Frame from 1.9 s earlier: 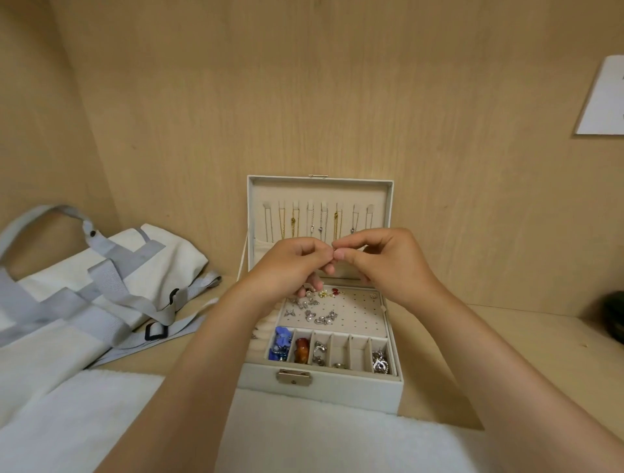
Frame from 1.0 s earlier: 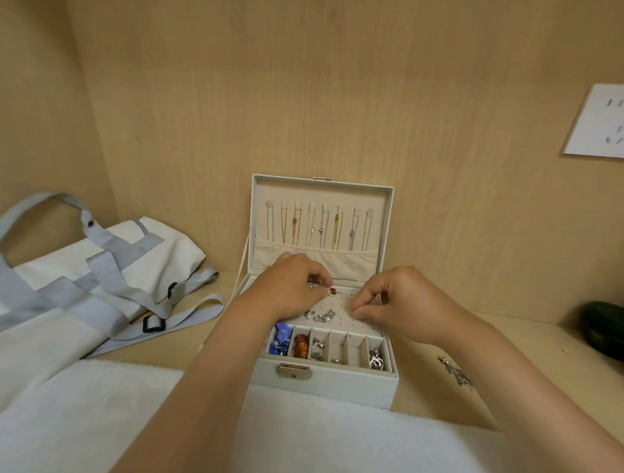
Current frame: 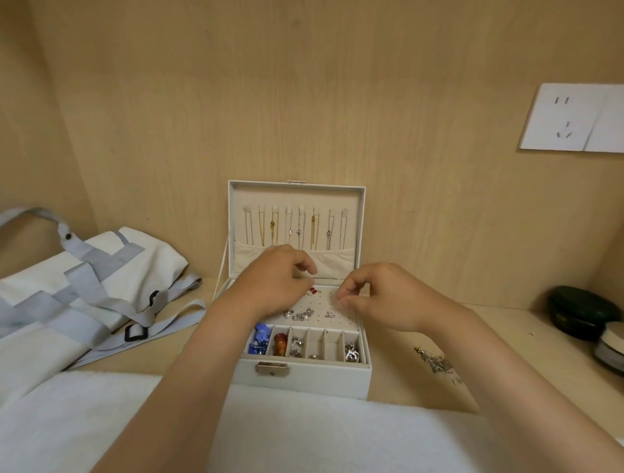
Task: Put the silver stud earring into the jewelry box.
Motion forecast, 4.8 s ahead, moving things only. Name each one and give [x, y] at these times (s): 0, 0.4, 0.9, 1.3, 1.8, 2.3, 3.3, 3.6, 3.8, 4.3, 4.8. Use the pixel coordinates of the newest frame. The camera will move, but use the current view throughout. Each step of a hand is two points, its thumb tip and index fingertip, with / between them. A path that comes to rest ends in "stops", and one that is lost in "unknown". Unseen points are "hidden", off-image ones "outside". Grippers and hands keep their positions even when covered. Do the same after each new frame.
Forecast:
silver stud earring: hidden hidden hidden hidden [437, 363] [440, 347] [350, 301] [330, 305] [330, 301] [302, 275] [324, 248]
left hand: [313, 276]/[318, 271] [400, 308]/[407, 306] [411, 343]/[427, 346] [414, 346]/[420, 347] [427, 354]/[431, 354] [424, 330]/[425, 336] [332, 309]/[326, 298] [307, 279]/[301, 286] [302, 254]/[305, 275] [308, 249]/[312, 272] [320, 246]/[327, 256]
right hand: [342, 302]/[338, 302] [442, 327]/[434, 324] [451, 357]/[444, 359] [454, 355]/[447, 358] [444, 363]/[441, 364] [447, 348]/[443, 350] [353, 302]/[351, 295] [332, 308]/[327, 302] [335, 295]/[325, 286] [299, 281]/[305, 266] [325, 254]/[326, 242]

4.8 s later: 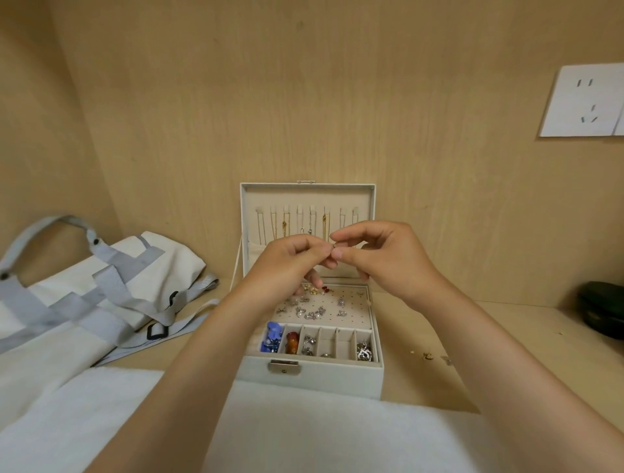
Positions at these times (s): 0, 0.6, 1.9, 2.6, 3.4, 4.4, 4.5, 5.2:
silver stud earring: [332, 247] [346, 284] [345, 293] stops
silver stud earring: hidden [342, 299] [337, 271] [337, 258] [323, 311] [328, 317] stops
left hand: [329, 245]/[337, 255] [347, 293]/[350, 290] [335, 267]/[338, 269] [334, 253]/[335, 256] [320, 311]/[320, 305] [315, 300]/[323, 298] [328, 297]/[338, 291] [420, 335]/[426, 342]
right hand: [334, 252]/[334, 241] [351, 282]/[347, 281] [341, 273]/[338, 267] [340, 263]/[338, 252] [330, 313]/[327, 306] [341, 302]/[336, 294] [364, 298]/[360, 292] [430, 351]/[425, 352]

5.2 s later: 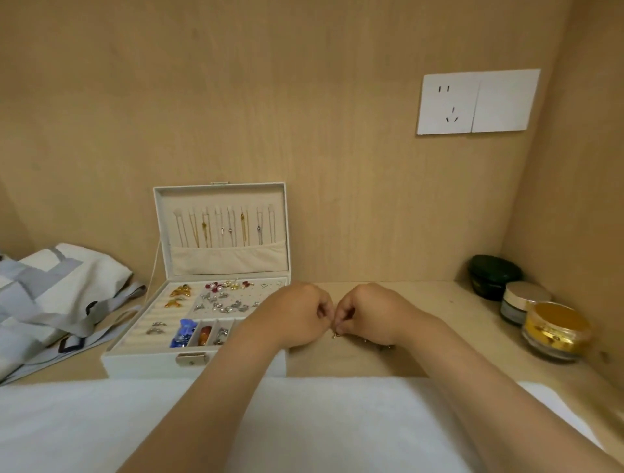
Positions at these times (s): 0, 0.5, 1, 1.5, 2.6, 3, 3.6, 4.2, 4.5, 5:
small stud earring: [333, 334] [328, 297] [309, 289] [279, 275] [251, 275] [249, 277] [247, 286] [236, 260] [239, 261] [255, 268]
left hand: [327, 316]/[333, 321] [329, 301]/[322, 294] [306, 288]/[310, 287] [277, 274]/[280, 273] [250, 277]/[255, 280] [250, 274]/[253, 278] [243, 286]/[249, 280] [239, 263]/[239, 256] [235, 262]/[241, 255] [227, 270]/[239, 263]
right hand: [338, 329]/[334, 330] [324, 294]/[321, 301] [320, 330]/[321, 330] [295, 284]/[296, 284] [253, 284]/[250, 271] [270, 293]/[269, 294] [272, 299]/[271, 304] [238, 257]/[240, 259] [244, 255]/[245, 257] [257, 265]/[256, 262]

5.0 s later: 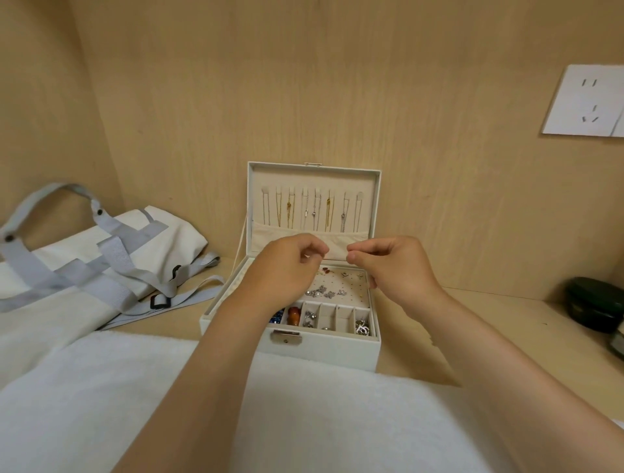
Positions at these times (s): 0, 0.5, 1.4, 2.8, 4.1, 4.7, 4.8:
small stud earring: [348, 256] [326, 248] [330, 251] hidden hidden hidden hidden
left hand: [320, 253]/[331, 247] [318, 248]/[327, 237] [329, 249]/[324, 240] [337, 266]/[351, 254] [464, 324]/[469, 317] [462, 309]/[473, 310] [460, 306]/[469, 310]
right hand: [349, 253]/[349, 249] [329, 248]/[329, 246] [332, 255]/[331, 248] [387, 270]/[375, 271] [481, 320]/[478, 325] [481, 311]/[478, 309] [480, 328]/[473, 326]

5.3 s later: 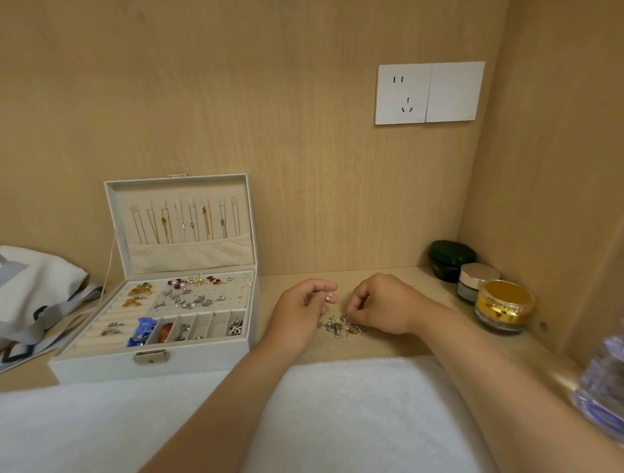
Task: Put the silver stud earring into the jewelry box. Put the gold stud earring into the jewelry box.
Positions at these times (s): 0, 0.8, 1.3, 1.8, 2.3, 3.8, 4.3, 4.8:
silver stud earring: [329, 297] [291, 282] [194, 284] [203, 290] [205, 287] [214, 321] [217, 331] [217, 331]
left hand: [322, 293]/[337, 287] [296, 275]/[295, 281] [194, 283]/[196, 280] [199, 295]/[205, 284] [203, 282]/[204, 276] [202, 314]/[206, 321] [214, 299]/[222, 294] [327, 288]/[339, 290]
right hand: [349, 316]/[350, 320] [298, 279]/[295, 276] [211, 297]/[209, 297] [215, 317]/[209, 319] [208, 294]/[206, 283] [215, 312]/[216, 315] [244, 291]/[236, 292] [350, 305]/[340, 305]

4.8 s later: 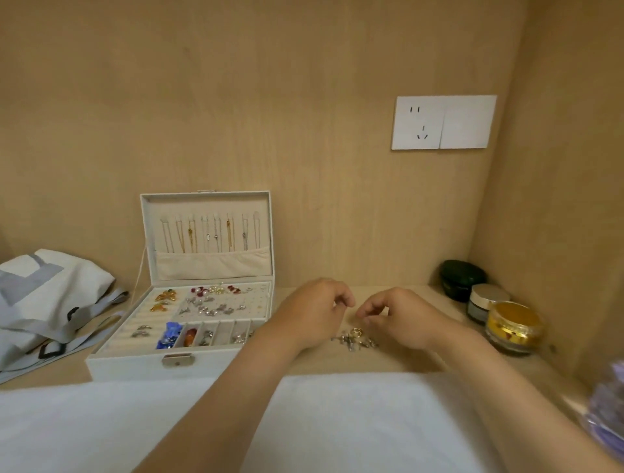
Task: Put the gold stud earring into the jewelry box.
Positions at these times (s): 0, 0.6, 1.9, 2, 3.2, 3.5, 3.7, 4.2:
gold stud earring: [357, 334] [358, 333] [358, 339] [357, 340] [217, 321] [218, 336] stops
left hand: [343, 302]/[354, 305] [344, 319]/[352, 319] [348, 309]/[350, 300] [347, 311]/[352, 304] [207, 298]/[217, 289] [207, 296]/[215, 286] [216, 301]/[214, 296] [222, 310]/[221, 309]
right hand: [364, 319]/[355, 319] [362, 333]/[358, 332] [357, 340]/[354, 335] [359, 338]/[356, 338] [215, 322]/[217, 318] [215, 328]/[213, 329] [218, 303]/[214, 303] [238, 291]/[236, 301]

